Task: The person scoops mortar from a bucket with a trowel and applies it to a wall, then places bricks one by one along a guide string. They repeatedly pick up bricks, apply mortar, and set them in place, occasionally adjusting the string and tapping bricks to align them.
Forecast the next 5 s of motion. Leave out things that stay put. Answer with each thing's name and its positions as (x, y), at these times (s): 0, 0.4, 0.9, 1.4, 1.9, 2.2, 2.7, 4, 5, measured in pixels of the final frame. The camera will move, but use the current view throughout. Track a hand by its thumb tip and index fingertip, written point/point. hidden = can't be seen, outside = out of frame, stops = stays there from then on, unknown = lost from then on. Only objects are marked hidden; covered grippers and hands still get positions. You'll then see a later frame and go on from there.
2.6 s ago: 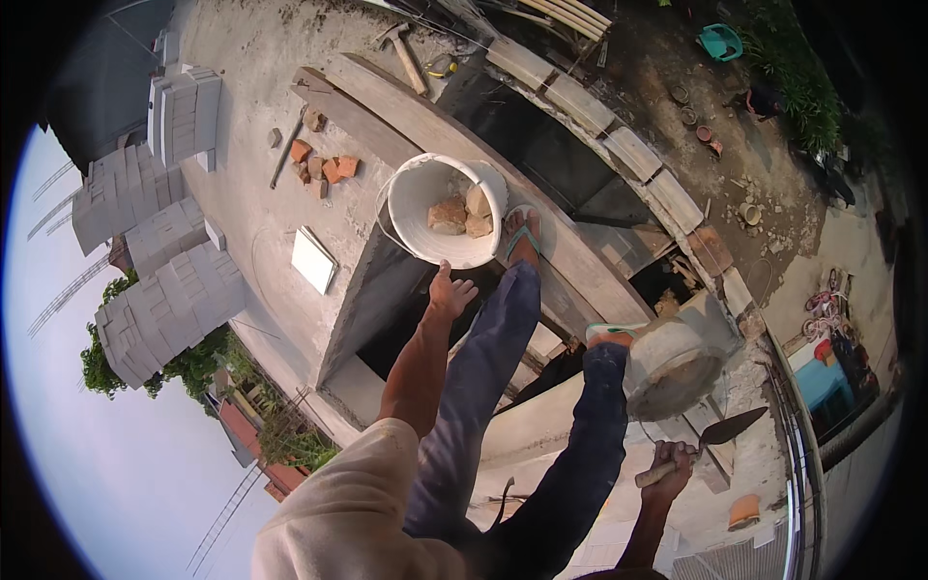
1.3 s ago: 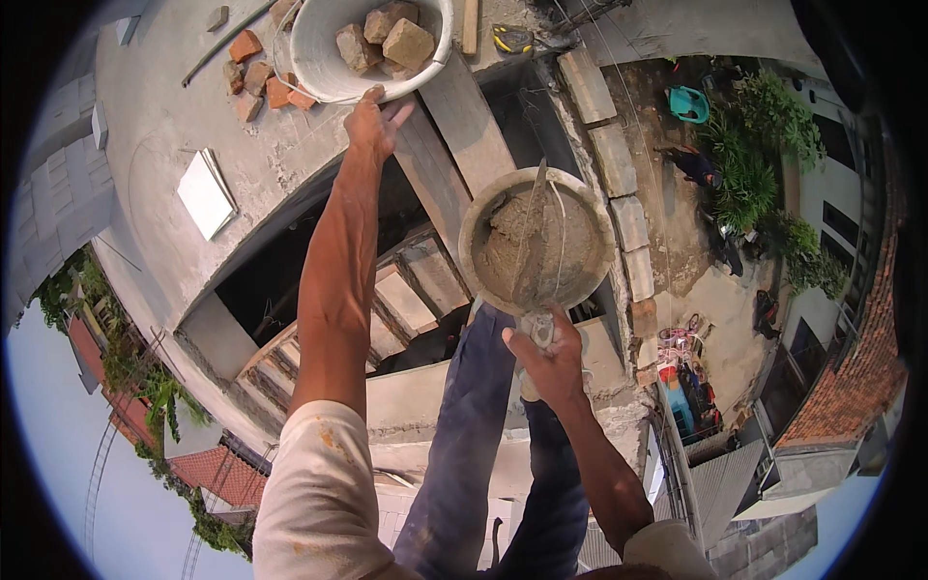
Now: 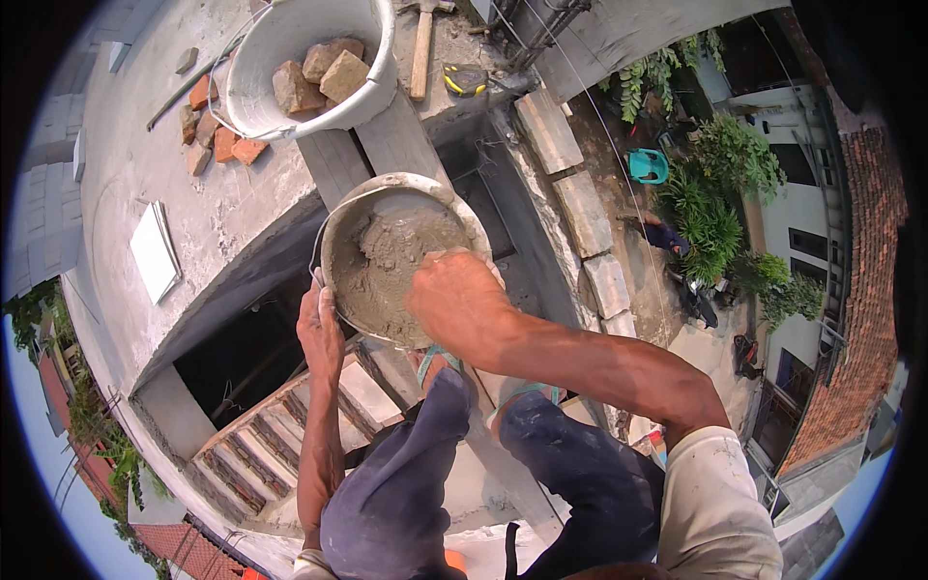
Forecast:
yellow and black tape measure: (464, 80) (470, 76) (466, 75) (484, 92) (609, 172) (854, 172) (670, 50) (632, 78) (389, 134)
left hand: (326, 290)/(321, 274) (329, 276)/(339, 263) (318, 293)/(323, 278) (292, 252)/(284, 217) (458, 191)/(446, 141) (332, 160)/(334, 139) (313, 189)/(307, 157) (305, 224)/(299, 207) (325, 245)/(340, 239)
right hand: (446, 310)/(451, 303) (460, 101)/(464, 65) (480, 90)/(446, 68) (471, 104)/(462, 65) (587, 210)/(546, 149) (848, 168)/(828, 118) (654, 75)/(657, 66) (649, 90)/(599, 59) (396, 160)/(377, 108)

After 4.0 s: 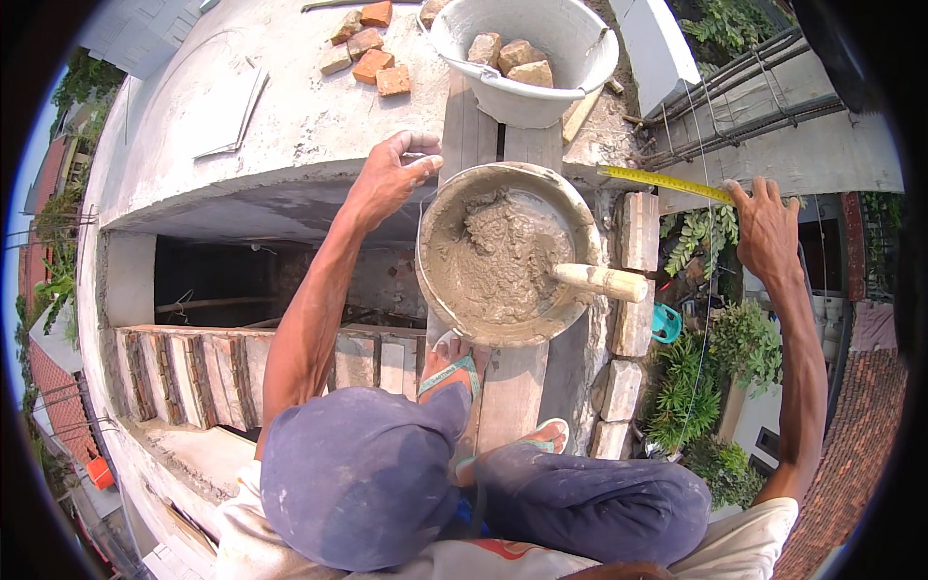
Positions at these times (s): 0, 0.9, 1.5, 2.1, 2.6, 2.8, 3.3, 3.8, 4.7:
mortar bucket: (508, 255) (516, 257) (509, 255) (514, 256) (541, 267) (547, 272) (551, 275) (552, 274) (477, 246)
wooden-handled trowel: (576, 275) (576, 275) (576, 275) (582, 275) (571, 284) (589, 308) (581, 303) (548, 336) (652, 294)
yellow and black tape measure: (754, 207) (532, 150) (524, 146) stops
left hand: (439, 160)/(436, 146) (443, 191)/(447, 201) (441, 178)/(456, 191) (450, 182)/(445, 207) (502, 187)/(485, 210) (506, 195)/(492, 219) (516, 202)/(500, 224) (516, 197)/(498, 223) (401, 177)/(415, 180)
right hand: (756, 225)/(734, 185) (519, 177)/(528, 126) (557, 159)/(563, 126) (608, 312)/(611, 308) (593, 339)/(597, 323) (591, 350)/(606, 338) (584, 351)/(596, 339) (552, 367)/(565, 362) (631, 329)/(637, 326)

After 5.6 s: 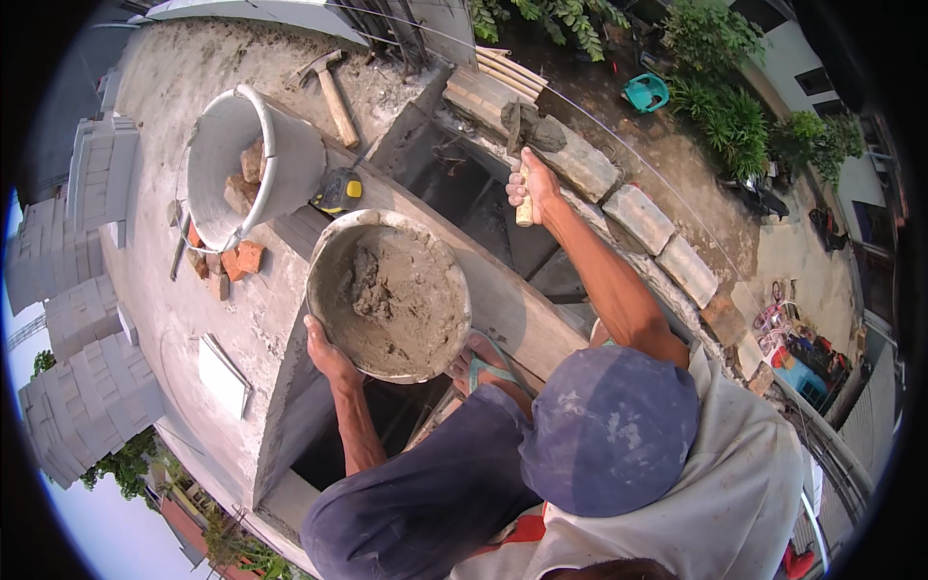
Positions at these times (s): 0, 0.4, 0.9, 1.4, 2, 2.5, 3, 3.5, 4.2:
mortar bucket: (389, 296) (388, 299) (388, 296) (410, 279) (432, 278) (422, 282) (404, 290) (405, 298) (402, 308)
wooden-handled trowel: (519, 152) (534, 160) (569, 166) (532, 204) (529, 269) (504, 298) (458, 131) (468, 126) (449, 115)
left hand: (307, 319)/(327, 302) (307, 320)/(325, 301) (306, 320)/(324, 301) (309, 307)/(326, 300) (339, 272)/(362, 291) (335, 278)/(358, 292) (315, 319)/(331, 302) (317, 325)/(334, 315) (312, 333)/(331, 314)
right hand: (526, 148)/(516, 168) (543, 162)/(533, 182) (574, 171)/(568, 190) (571, 245)/(574, 215) (595, 271)/(593, 251) (549, 311)/(541, 283) (500, 146)/(507, 159) (481, 127)/(479, 155) (455, 115)/(451, 137)

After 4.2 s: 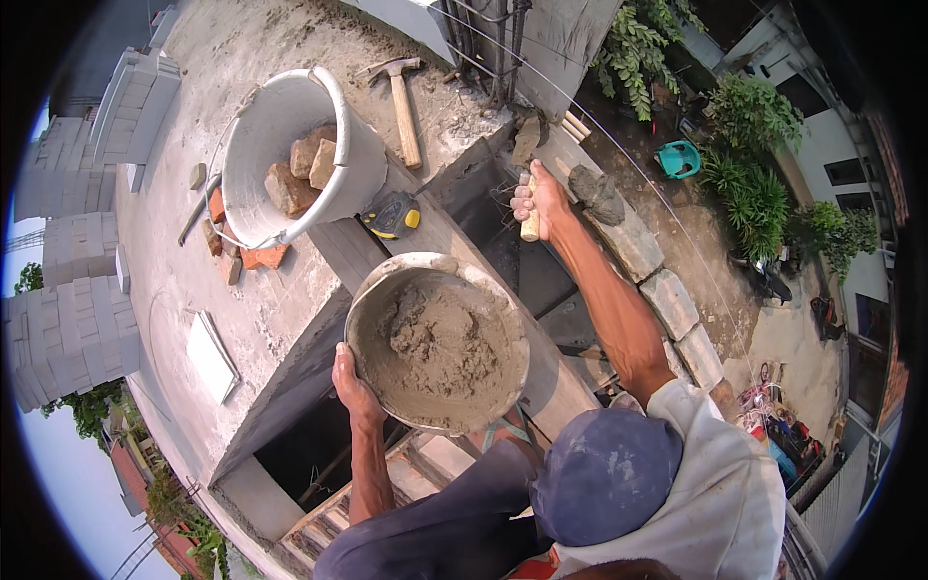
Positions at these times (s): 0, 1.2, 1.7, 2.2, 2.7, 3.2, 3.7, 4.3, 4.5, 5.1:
mortar bucket: (436, 344) (446, 337) (439, 342) (442, 340) (457, 346) (476, 354) (471, 350) (441, 335) stops
wooden-handled trowel: (528, 157) (540, 144) (540, 148) (583, 191) (518, 260) (553, 344) (530, 347) (579, 165) (601, 184) (612, 196)
left hand: (337, 347)/(360, 331) (346, 338)/(370, 320) (339, 343)/(362, 326) (344, 338)/(365, 327) (372, 314)/(388, 328) (397, 327)/(414, 340) (374, 325)/(391, 331) (342, 336)/(362, 320) stops
right hand: (534, 158)/(524, 180) (549, 146)/(538, 164) (537, 164)/(550, 170) (591, 227)/(602, 211) (577, 309)/(556, 283) (554, 377)/(560, 351) (559, 402)/(562, 380) (591, 204)/(603, 195) (613, 208)/(630, 201) (622, 216)/(637, 217)

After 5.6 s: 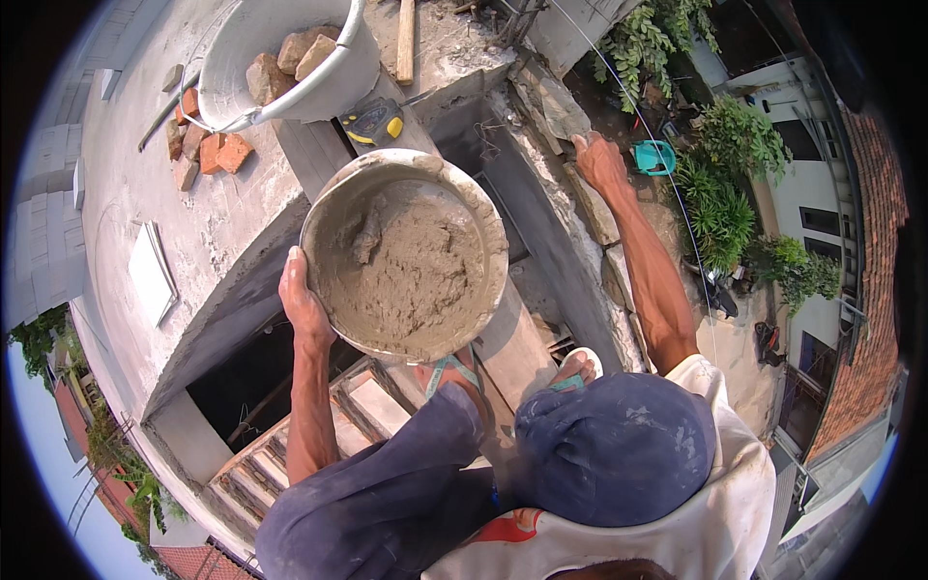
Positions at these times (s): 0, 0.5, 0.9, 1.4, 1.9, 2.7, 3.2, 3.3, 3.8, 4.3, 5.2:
wooden-handled trowel: (568, 122) (551, 113) (578, 130) (488, 222) (459, 247) stops
orange brick piece: (213, 152) (213, 152) (213, 152) (213, 152) (213, 152) (213, 152) (209, 121) (228, 112) (236, 135) (250, 136) (496, 158)
orange brick piece: (233, 152) (233, 152) (233, 152) (233, 152) (233, 152) (233, 152) (233, 152) (233, 152) (233, 152) (275, 144) (664, 290)
left hand: (292, 254)/(314, 240) (280, 264)/(303, 249) (303, 248)/(328, 233) (312, 246)/(334, 246) (297, 213)/(331, 238) (250, 137)/(221, 154) (250, 115)/(220, 117) (259, 101)/(231, 109) (254, 127)/(254, 126) (282, 142)/(245, 152) (443, 241)/(411, 107)
right hand: (571, 138)/(585, 147) (553, 130)/(568, 134) (599, 153)/(606, 151) (574, 262)/(552, 232) (489, 266)/(458, 225) (651, 325)/(652, 304) (649, 320)/(647, 298) (657, 328)/(658, 308) (663, 366)/(663, 347) (644, 334)/(648, 317) (455, 295)/(456, 104)

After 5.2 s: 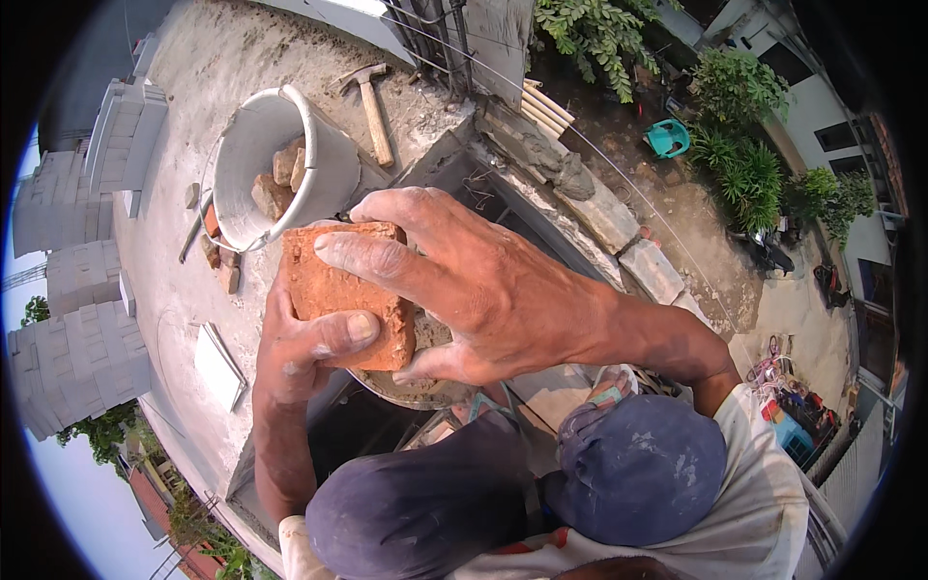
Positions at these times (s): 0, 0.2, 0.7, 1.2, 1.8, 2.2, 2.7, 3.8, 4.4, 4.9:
orange brick piece: (348, 290) (447, 293) (504, 256) (586, 280) (593, 268) (596, 273) (604, 290) (573, 253) (537, 158) (523, 138)
orange brick piece: (380, 357) (472, 355) (382, 327) (317, 282) (339, 252) stops
left hand: (372, 328)/(351, 227) (440, 301)/(427, 233) (343, 313)/(383, 258) (316, 290)/(306, 268) (321, 281)/(312, 269) (379, 103)/(389, 79) (486, 40)/(484, 42) (337, 248)/(325, 233) (309, 329)/(314, 320) (321, 345)/(325, 337)
right hand: (414, 355)/(340, 248) (457, 352)/(437, 241) (583, 265)/(520, 198) (621, 264)/(588, 256) (619, 269)/(595, 250) (616, 280)/(595, 261) (614, 293)/(601, 270) (594, 254)/(569, 225) (529, 175)/(539, 134) (518, 159)/(524, 120)

